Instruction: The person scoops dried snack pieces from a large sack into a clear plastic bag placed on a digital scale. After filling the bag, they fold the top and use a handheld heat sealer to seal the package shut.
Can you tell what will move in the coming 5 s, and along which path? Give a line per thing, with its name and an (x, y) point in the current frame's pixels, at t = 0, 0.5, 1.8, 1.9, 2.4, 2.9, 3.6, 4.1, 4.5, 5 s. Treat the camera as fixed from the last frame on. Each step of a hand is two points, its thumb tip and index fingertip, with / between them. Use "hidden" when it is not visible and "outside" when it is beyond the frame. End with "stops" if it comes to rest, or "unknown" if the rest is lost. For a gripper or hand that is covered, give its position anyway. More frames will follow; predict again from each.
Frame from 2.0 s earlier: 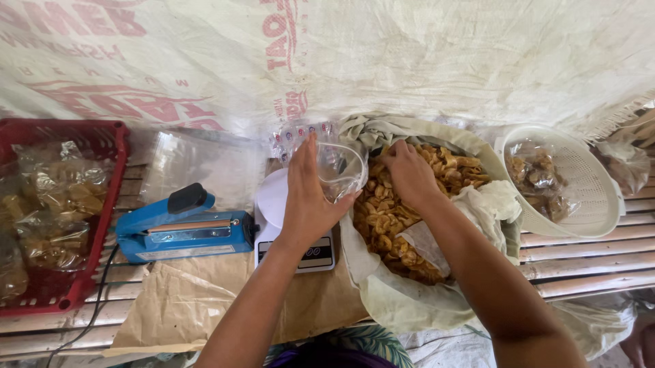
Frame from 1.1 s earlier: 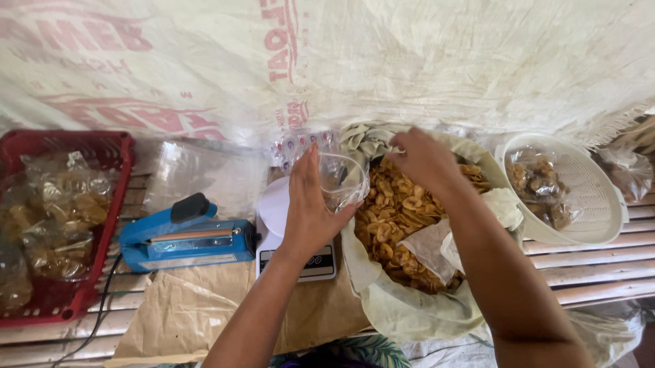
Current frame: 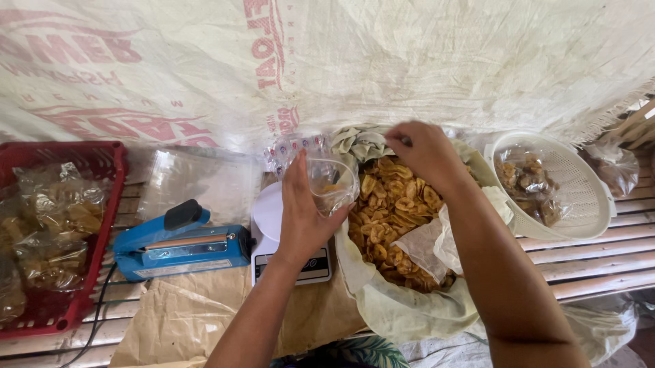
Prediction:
oval banana chip: hidden hidden (405, 191) (396, 173) hidden hidden hidden hidden hidden hidden
left hand: (347, 206)/(301, 154) (350, 209)/(300, 159) (350, 208)/(307, 163) (355, 210)/(314, 164) (342, 204)/(293, 159) (343, 204)/(293, 163) (349, 203)/(304, 162) (350, 203)/(302, 160) (351, 205)/(306, 161) (352, 204)/(308, 159)
right hand: (382, 144)/(384, 140) (398, 149)/(398, 147) (411, 192)/(409, 188) (408, 172)/(405, 162) (393, 195)/(393, 194) (405, 196)/(402, 188) (399, 177)/(417, 156) (398, 189)/(396, 182) (429, 166)/(432, 163) (380, 149)/(380, 145)

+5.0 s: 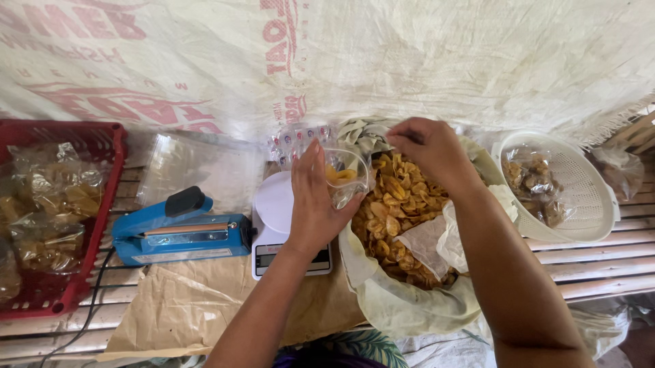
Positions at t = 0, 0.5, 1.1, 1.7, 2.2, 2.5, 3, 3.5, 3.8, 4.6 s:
clear plastic zip bag: (343, 178) (340, 177) (327, 167) (344, 173) (339, 176) (340, 178) (335, 177) (333, 177) (333, 177) (316, 168)
flat banana chip: hidden hidden hidden hidden hidden (440, 158) (424, 161) (413, 160) (400, 163) (309, 155)
left hand: (359, 195)/(319, 147) (354, 192)/(313, 146) (346, 183)/(292, 139) (359, 188)/(317, 146) (354, 191)/(314, 148) (355, 193)/(314, 150) (350, 192)/(308, 150) (348, 191)/(305, 149) (347, 191)/(303, 149) (345, 183)/(292, 140)
right hand: (391, 141)/(390, 137) (414, 155)/(415, 153) (464, 145)/(468, 149) (465, 135)/(465, 130) (438, 198)/(430, 186) (434, 170)/(432, 166) (426, 168)/(418, 153) (426, 166)/(415, 150) (413, 167)/(400, 155) (321, 184)/(316, 177)

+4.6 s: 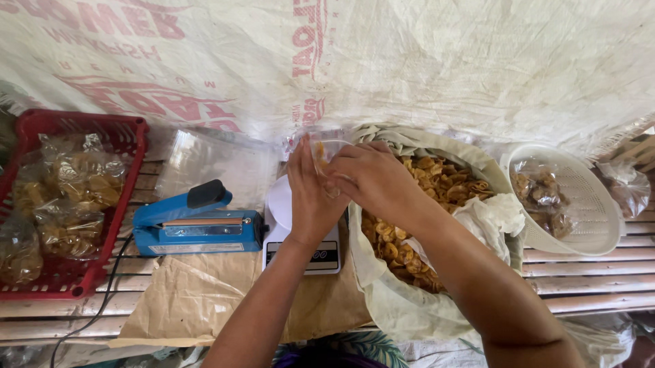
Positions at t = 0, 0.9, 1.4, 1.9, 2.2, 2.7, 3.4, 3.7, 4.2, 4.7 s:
left hand: (354, 184)/(305, 139) (290, 187)/(299, 188) (302, 195)/(311, 202) (308, 200)/(311, 196) (305, 189)/(314, 186) (363, 179)/(304, 127) (337, 192)/(300, 147) (340, 195)/(304, 148) (349, 195)/(308, 146) (349, 195)/(308, 146)
right hand: (332, 183)/(327, 175) (369, 143)/(363, 133) (355, 145)/(359, 150) (347, 135)/(349, 136) (358, 134)/(356, 133) (336, 170)/(332, 164) (377, 191)/(376, 172) (392, 163)/(388, 162) (368, 138)/(366, 132) (389, 165)/(387, 162)

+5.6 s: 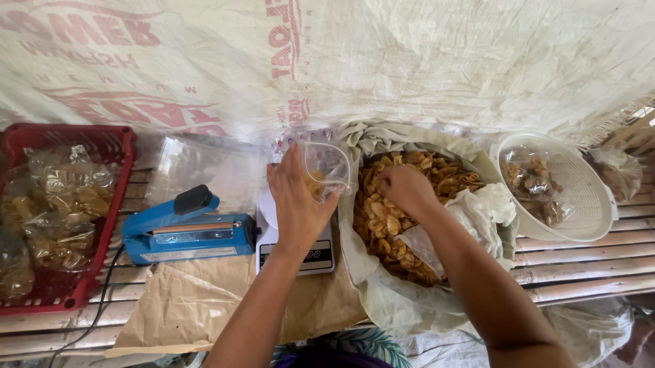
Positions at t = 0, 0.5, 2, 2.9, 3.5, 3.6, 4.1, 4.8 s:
clear plastic zip bag: (323, 174) (333, 173) (324, 173) (339, 176) (322, 173) (322, 175) (334, 176) (327, 174)
left hand: (340, 191)/(294, 147) (344, 195)/(302, 148) (340, 193)/(294, 147) (351, 195)/(313, 149) (338, 191)/(292, 149) (339, 193)/(292, 150) (346, 197)/(306, 152) (343, 190)/(298, 150)
right hand: (383, 183)/(385, 180) (372, 134)/(370, 125) (371, 181)/(365, 163) (388, 134)/(386, 134) (366, 176)/(365, 170) (369, 176)/(363, 167) (374, 135)/(366, 125) (397, 179)/(394, 175)

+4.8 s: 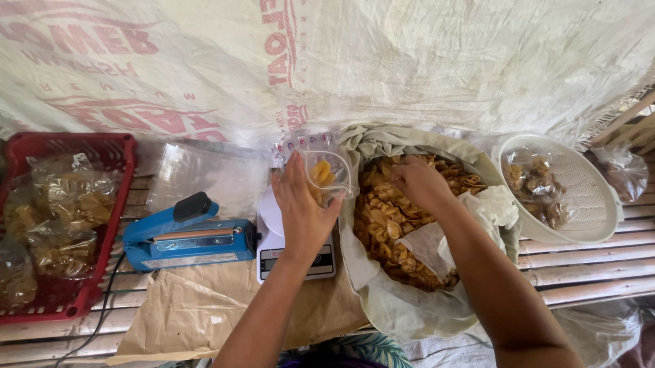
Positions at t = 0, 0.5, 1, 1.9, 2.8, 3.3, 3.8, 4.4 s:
clear plastic zip bag: (325, 179) (335, 180) (325, 178) (324, 180) (325, 183) (300, 178) stops
large banana chip: hidden hidden hidden hidden (363, 159) (367, 147) (361, 152) (392, 163)
left hand: (342, 195)/(297, 155) (349, 199)/(307, 156) (344, 195)/(297, 155) (343, 197)/(297, 158) (342, 202)/(297, 160) (322, 189)/(264, 159) (335, 193)/(269, 165) (386, 177)/(388, 187)
right hand: (396, 183)/(393, 178) (381, 156)/(379, 152) (393, 187)/(391, 177) (373, 195)/(372, 187) (379, 146)/(377, 141) (391, 136)/(389, 136) (384, 140)/(382, 139) (409, 172)/(409, 151)

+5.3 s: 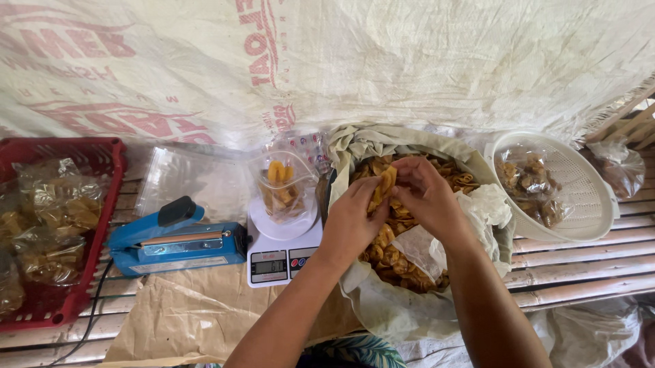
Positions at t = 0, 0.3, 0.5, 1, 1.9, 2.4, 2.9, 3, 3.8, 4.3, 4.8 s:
large banana chip: (383, 187) (386, 184) (388, 182) (384, 183) (355, 155) (295, 144) (269, 175) hidden hidden hidden hidden
left hand: (385, 204)/(379, 179) (385, 203)/(383, 176) (385, 202)/(382, 176) (381, 198)/(376, 172) (339, 205)/(285, 173) (323, 189)/(234, 174) (316, 185)/(237, 175) (312, 186)/(234, 174) (252, 187)/(253, 179) stops
right hand: (394, 190)/(393, 167) (394, 191)/(396, 167) (395, 191)/(396, 169) (389, 195)/(388, 170) (366, 155)/(367, 151) (285, 157)/(287, 148) (275, 163)/(267, 156) (285, 164)/(280, 156) (369, 156)/(367, 153) (377, 184)/(368, 171) (289, 158)/(272, 134)

